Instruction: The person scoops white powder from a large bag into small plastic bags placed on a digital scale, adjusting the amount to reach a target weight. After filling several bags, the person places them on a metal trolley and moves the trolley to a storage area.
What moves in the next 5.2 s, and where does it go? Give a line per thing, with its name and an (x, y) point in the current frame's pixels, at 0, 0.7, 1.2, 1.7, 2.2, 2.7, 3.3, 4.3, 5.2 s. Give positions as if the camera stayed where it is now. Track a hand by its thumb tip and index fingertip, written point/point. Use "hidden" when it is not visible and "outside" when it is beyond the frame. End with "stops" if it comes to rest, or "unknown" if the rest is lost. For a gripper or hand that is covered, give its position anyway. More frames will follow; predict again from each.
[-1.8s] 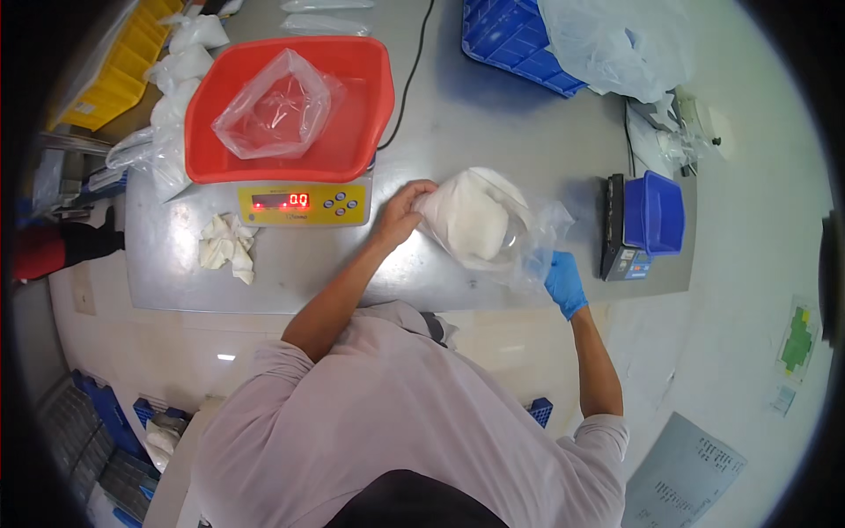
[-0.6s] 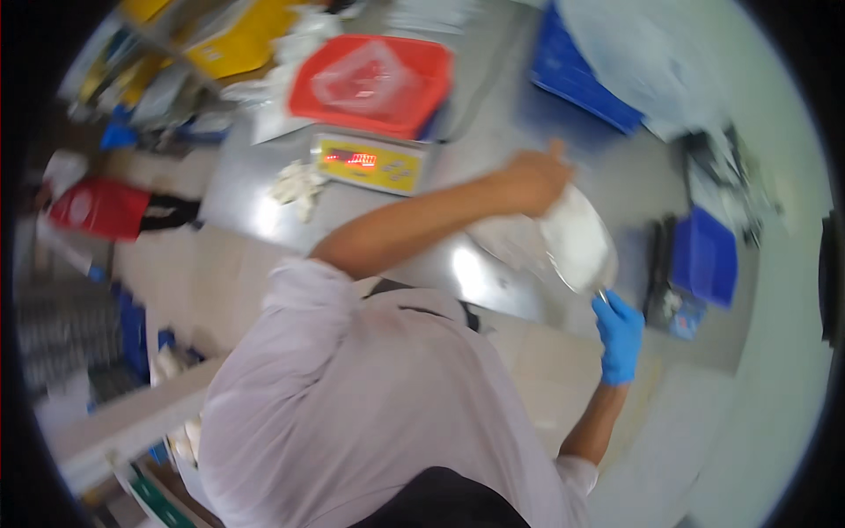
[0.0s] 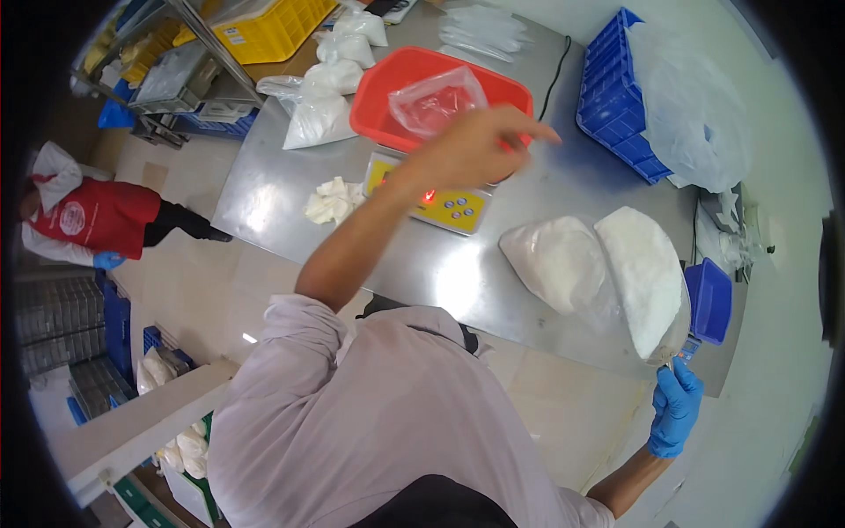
metal scoop: (644, 284) (483, 123) (504, 92) (648, 312) (607, 263) (577, 274) (572, 277) (600, 260) (645, 251)
small clear plastic bag for powder: (436, 102) (437, 109) (434, 108) (416, 100) stops
large plastic bag of white powder: (560, 264) (560, 264) (560, 264) (560, 264) (569, 240) (567, 255) (563, 261) (583, 261) (560, 251)
left hand: (520, 159)/(545, 140) (434, 113)/(461, 88) (400, 100)/(414, 76) (468, 286)/(485, 221) (529, 239)/(530, 216) (529, 240)/(536, 228) (523, 235)/(530, 228) (578, 272)/(575, 268) (499, 112)/(507, 90)
right hand: (661, 369)/(660, 367) (525, 160)/(532, 163) (577, 123)/(584, 131) (679, 373)/(684, 354) (621, 290)/(618, 279) (593, 300)/(595, 291) (589, 316)/(589, 307) (619, 302)/(617, 291) (666, 344)/(666, 341)

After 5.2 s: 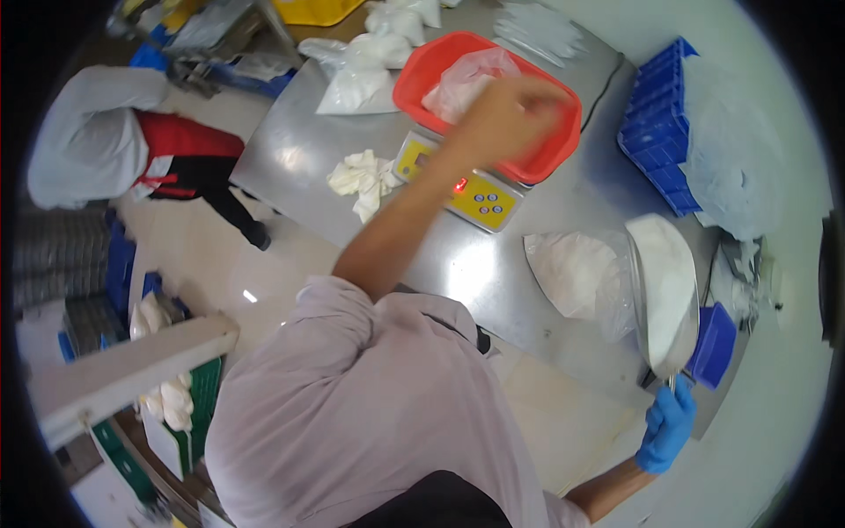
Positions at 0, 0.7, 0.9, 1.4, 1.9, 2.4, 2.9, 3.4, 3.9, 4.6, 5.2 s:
metal scoop: (664, 293) (511, 99) (534, 114) (540, 131) (522, 91) (648, 177) (629, 328) (605, 299) (616, 323) (603, 215) (539, 132)
small clear plastic bag for powder: (462, 83) (476, 100) (473, 98) (455, 87) (481, 95) stops
large plastic bag of white powder: (578, 276) (578, 276) (578, 276) (578, 276) (578, 276) (578, 276) (578, 276) (589, 277) (612, 307) (572, 274) (572, 274)
left hand: (554, 120)/(566, 100) (487, 73)/(478, 67) (462, 64)/(452, 62) (398, 76)/(394, 81) (454, 109)/(459, 102) (435, 105)/(444, 97) (533, 280)/(564, 228) (561, 261)/(572, 245) (615, 308)/(636, 308) (474, 83)/(465, 68) (441, 65)/(442, 65)
right hand: (662, 391)/(664, 387) (563, 124)/(570, 123) (592, 146)/(596, 145) (590, 193)/(590, 182) (596, 123)/(597, 106) (697, 280)/(701, 257) (645, 390)/(653, 372) (605, 333)/(611, 323) (612, 364)/(612, 354) (634, 309)/(631, 299) (596, 197)/(597, 186)

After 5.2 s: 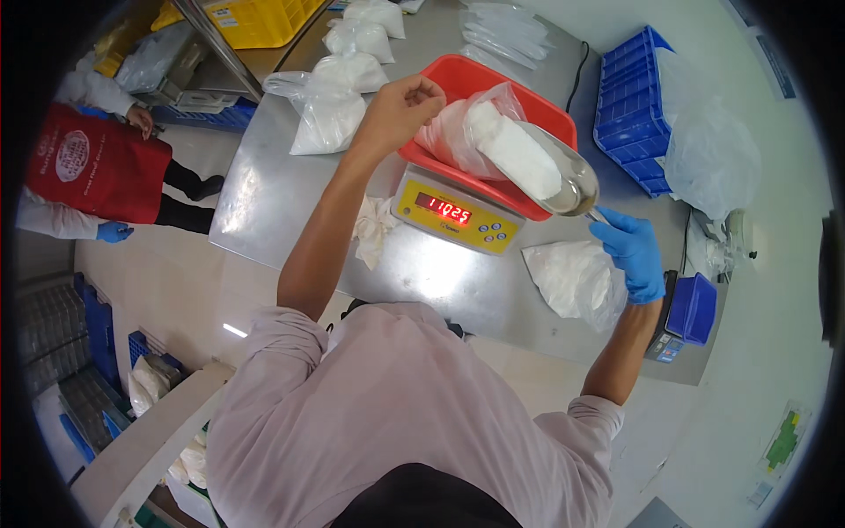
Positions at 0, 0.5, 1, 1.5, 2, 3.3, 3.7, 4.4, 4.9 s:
metal scoop: (539, 165) (555, 169) (555, 173) (558, 172) (564, 179) (551, 174) (553, 173) (558, 176) (562, 181)
left hand: (442, 105)/(440, 103) (435, 111)/(443, 101) (440, 129)/(504, 122) (441, 122)/(499, 114) (413, 125)/(466, 103) (410, 138)/(473, 112) (453, 150)/(509, 142) (394, 159)/(449, 117) (456, 124)/(472, 103)
right hand: (597, 227)/(594, 211) (604, 234)/(601, 218) (603, 241)/(600, 223) (604, 244)/(602, 225) (604, 253)/(601, 236) (598, 247)/(598, 227) (596, 243)/(596, 223) (602, 252)/(601, 233) (601, 256)/(600, 237)

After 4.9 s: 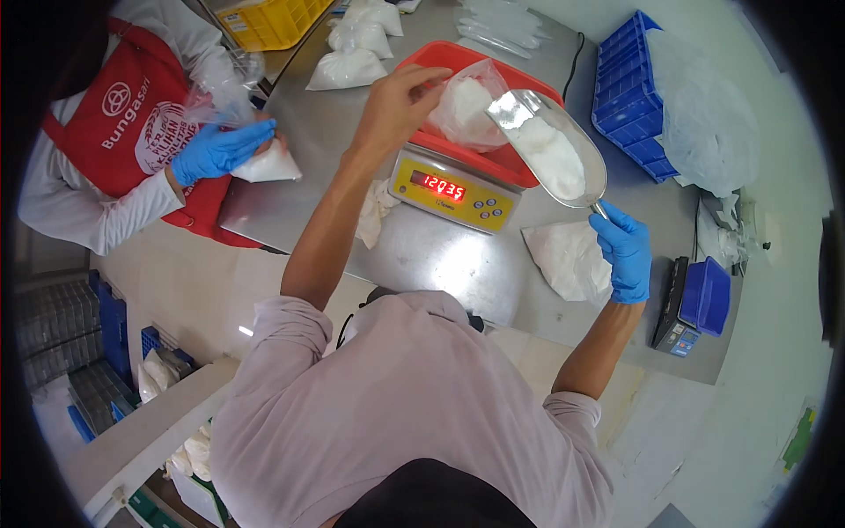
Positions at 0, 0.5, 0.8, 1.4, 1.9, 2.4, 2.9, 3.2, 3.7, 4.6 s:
metal scoop: (549, 148) (527, 132) (529, 132) (550, 116) (550, 112) (549, 121) (550, 122) (543, 122) (547, 135) (544, 148)
small clear plastic bag for powder: (467, 107) (466, 106) (459, 71) (459, 71) (459, 71) (459, 71) (459, 71) (459, 71) (459, 71) (464, 96)
left hand: (436, 95)/(450, 75) (460, 79)/(460, 57) (450, 81)/(451, 64) (395, 47)/(400, 36) (416, 52)/(422, 41) (456, 56)/(463, 53) (512, 80)/(528, 78) (509, 40)/(528, 32) (454, 58)/(463, 48) (481, 72)/(491, 67)
right hand: (595, 220)/(594, 204) (573, 187)/(573, 174) (577, 191)/(575, 180) (598, 180)/(596, 170) (595, 184)/(594, 172) (590, 192)/(590, 180) (587, 184)/(586, 173) (588, 193)/(588, 182) (588, 211)/(588, 197) (586, 223)/(587, 206)

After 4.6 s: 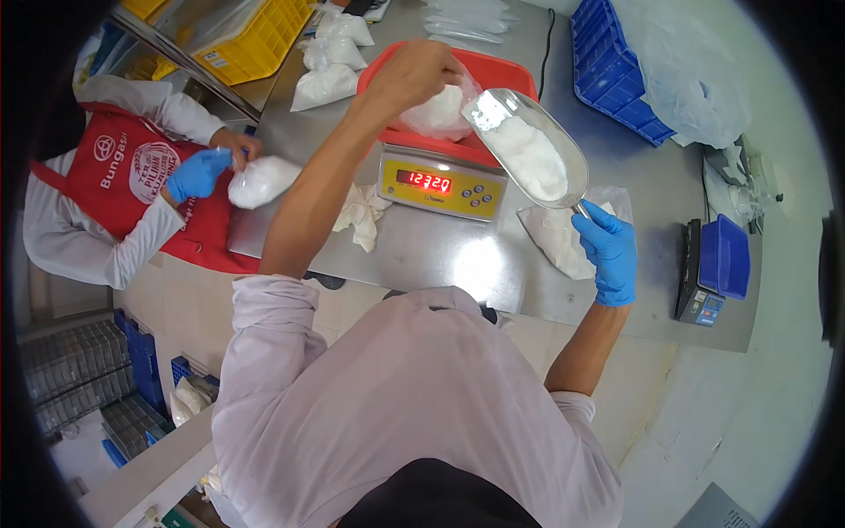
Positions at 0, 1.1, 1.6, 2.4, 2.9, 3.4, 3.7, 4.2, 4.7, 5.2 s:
metal scoop: (528, 148) (557, 148) (573, 142) (659, 216) (615, 236) (596, 216) (601, 202) stops
small clear plastic bag for powder: (441, 106) (439, 92) (406, 24) (274, 147) stops
empty clear plastic bag: (461, 43) (461, 43) (461, 43) (461, 43) (461, 43) (461, 43) (461, 43) (461, 43) (462, 64) outside
left hand: (454, 79)/(464, 73) (424, 82)/(395, 81) outside (232, 128)/(230, 114) (448, 181)/(452, 177) (573, 207)/(566, 168) (374, 319)/(368, 306) (285, 51)/(303, 45) (427, 57)/(433, 55) outside
right hand: (577, 220)/(578, 202) (604, 221)/(597, 215) (612, 227)/(606, 215) (665, 323)/(664, 314) (641, 287)/(641, 280) (647, 222)/(641, 217) (627, 237)/(625, 232) (567, 333)/(571, 331) (523, 290)/(543, 285) (540, 62)/(566, 37)

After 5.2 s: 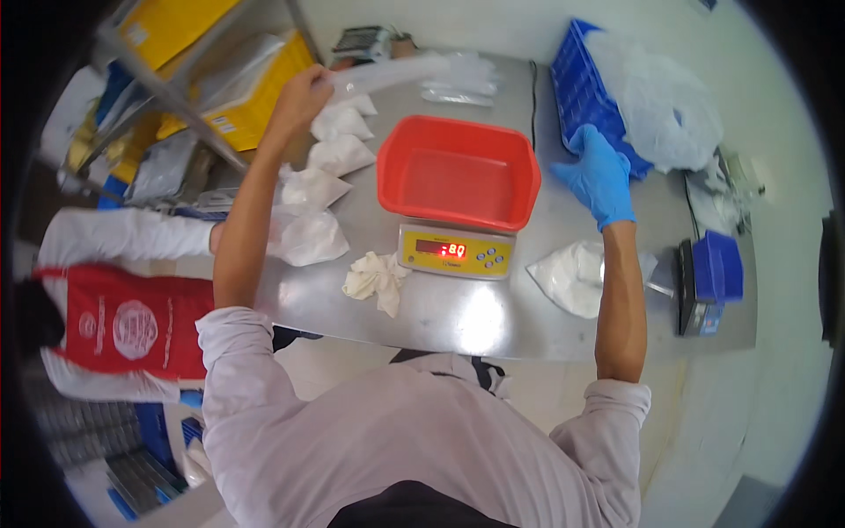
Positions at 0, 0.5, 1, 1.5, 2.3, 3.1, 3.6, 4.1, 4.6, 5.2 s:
large plastic bag of white powder: (573, 279) (573, 279) (573, 279) (573, 279) (595, 295) (588, 274) stops
empty clear plastic bag: (389, 73) (382, 385) (415, 514) outside (468, 507) (497, 378) (421, 335) (358, 322) (297, 353) (342, 320)
left hand: (330, 84)/(328, 77) (342, 418)/(335, 408) outside outside outside/(443, 526) (475, 411)/(458, 397) (397, 389)/(387, 366) (375, 374)/(373, 349) (317, 366)/(274, 329) (371, 350)/(318, 296)
right hand: (556, 169)/(577, 139) (617, 204)/(612, 171) (594, 432)/(586, 434) outside (652, 376)/(658, 368) (570, 384)/(568, 382) (438, 327)/(428, 299) (369, 335)/(355, 296) (419, 183)/(425, 118) (624, 204)/(625, 131)

